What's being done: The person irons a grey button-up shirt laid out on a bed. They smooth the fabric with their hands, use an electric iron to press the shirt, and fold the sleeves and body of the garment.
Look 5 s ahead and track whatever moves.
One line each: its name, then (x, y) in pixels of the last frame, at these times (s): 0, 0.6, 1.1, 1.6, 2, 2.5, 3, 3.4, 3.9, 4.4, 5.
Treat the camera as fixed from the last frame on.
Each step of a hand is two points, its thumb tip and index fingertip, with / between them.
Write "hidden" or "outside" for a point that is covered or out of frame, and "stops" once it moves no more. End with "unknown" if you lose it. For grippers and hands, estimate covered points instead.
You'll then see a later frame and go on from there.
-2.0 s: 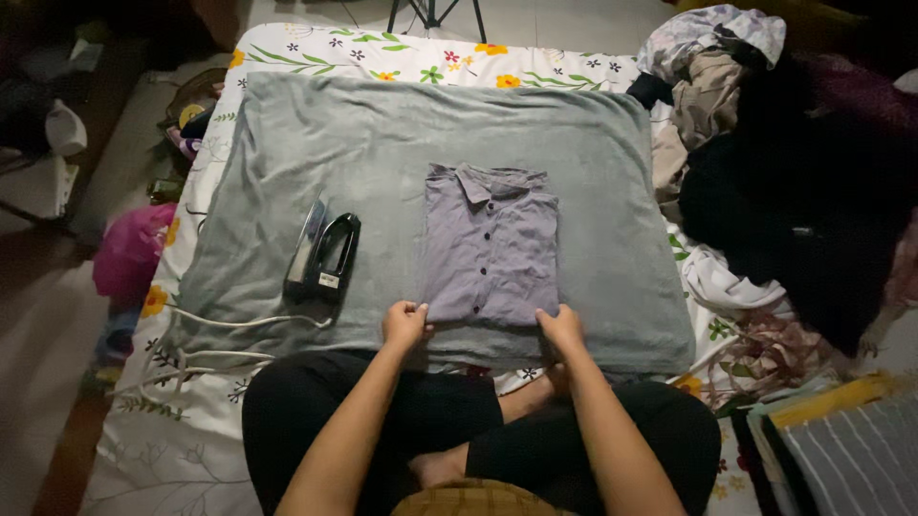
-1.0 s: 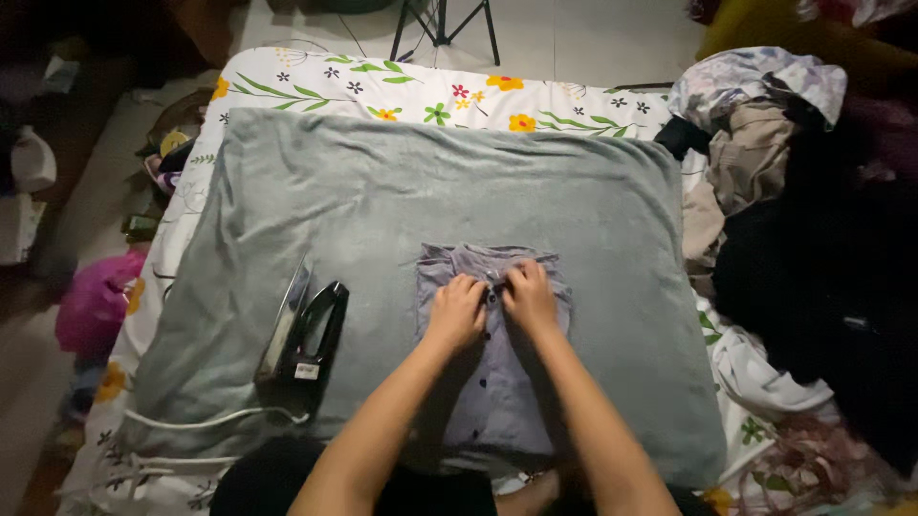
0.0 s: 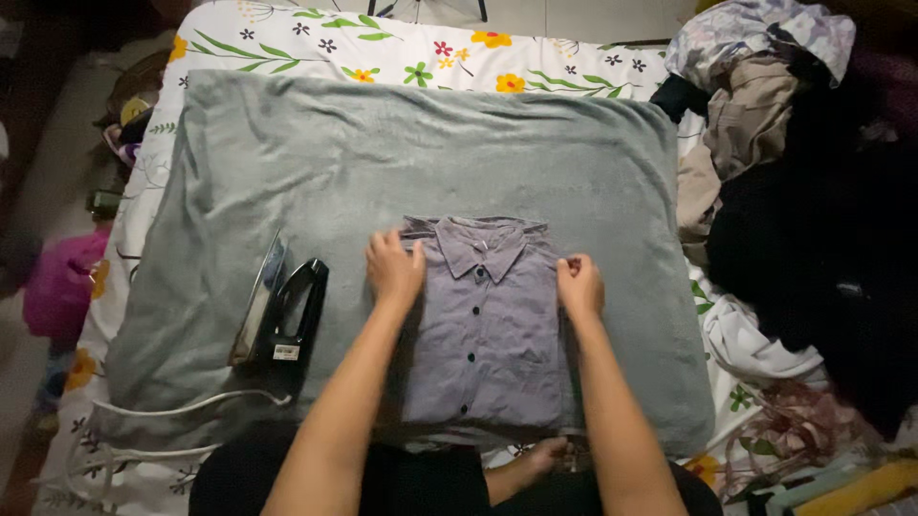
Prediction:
grey button-up shirt: (480, 321) (478, 318) (473, 323) (479, 331) (479, 331) (484, 315) (488, 313) (492, 319) (488, 318) (481, 329) (497, 331)
left hand: (424, 248)/(402, 233) (409, 245)/(398, 245) (416, 290)/(397, 280) (469, 409)/(450, 401) (445, 375)/(438, 364) (415, 319)/(408, 325) (413, 316)/(411, 322) (409, 325)/(402, 330) (416, 302)/(405, 306) (429, 292)/(411, 276) (470, 329)/(467, 284)
right hand: (560, 264)/(568, 260) (548, 255)/(554, 250) (508, 318)/(522, 283) (493, 362)/(502, 324) (470, 397)/(470, 357) (575, 326)/(577, 317) (569, 326)/(572, 318) (561, 330)/(570, 318) (565, 308)/(570, 309) (545, 292)/(564, 268) (497, 296)/(509, 262)

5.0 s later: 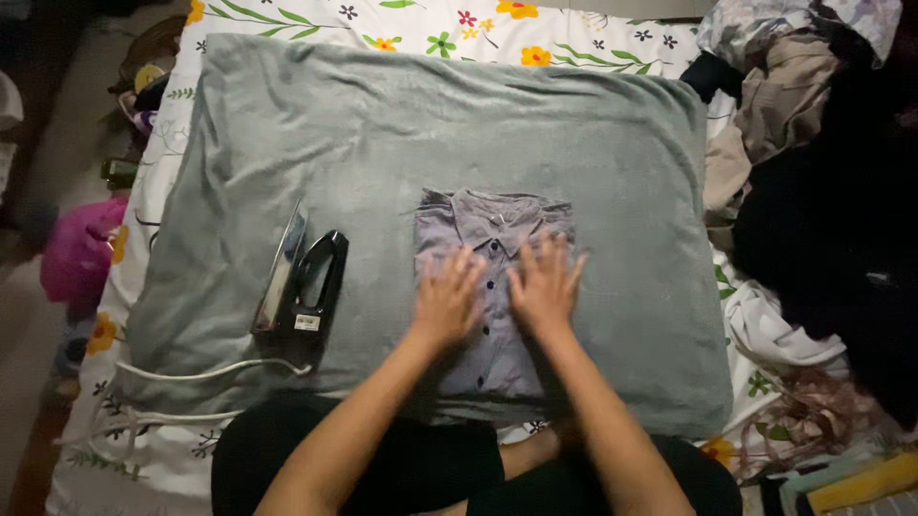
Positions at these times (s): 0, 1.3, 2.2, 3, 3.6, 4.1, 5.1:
black electric iron with white cord: (301, 282) (301, 282) (301, 282) (348, 293) (550, 324) (551, 331) (551, 296)
left hand: (481, 304)/(480, 258) (478, 396)/(478, 374) (292, 320)/(281, 310) (299, 376)/(285, 373) (512, 388)/(521, 342) (513, 361)/(515, 313) (506, 367)/(506, 304)
right hand: (510, 271)/(523, 237) (489, 388)/(495, 344) (405, 294)/(406, 268) (366, 284)/(369, 256) (553, 299)/(577, 287) (554, 307)/(578, 296) (570, 270)/(592, 268)

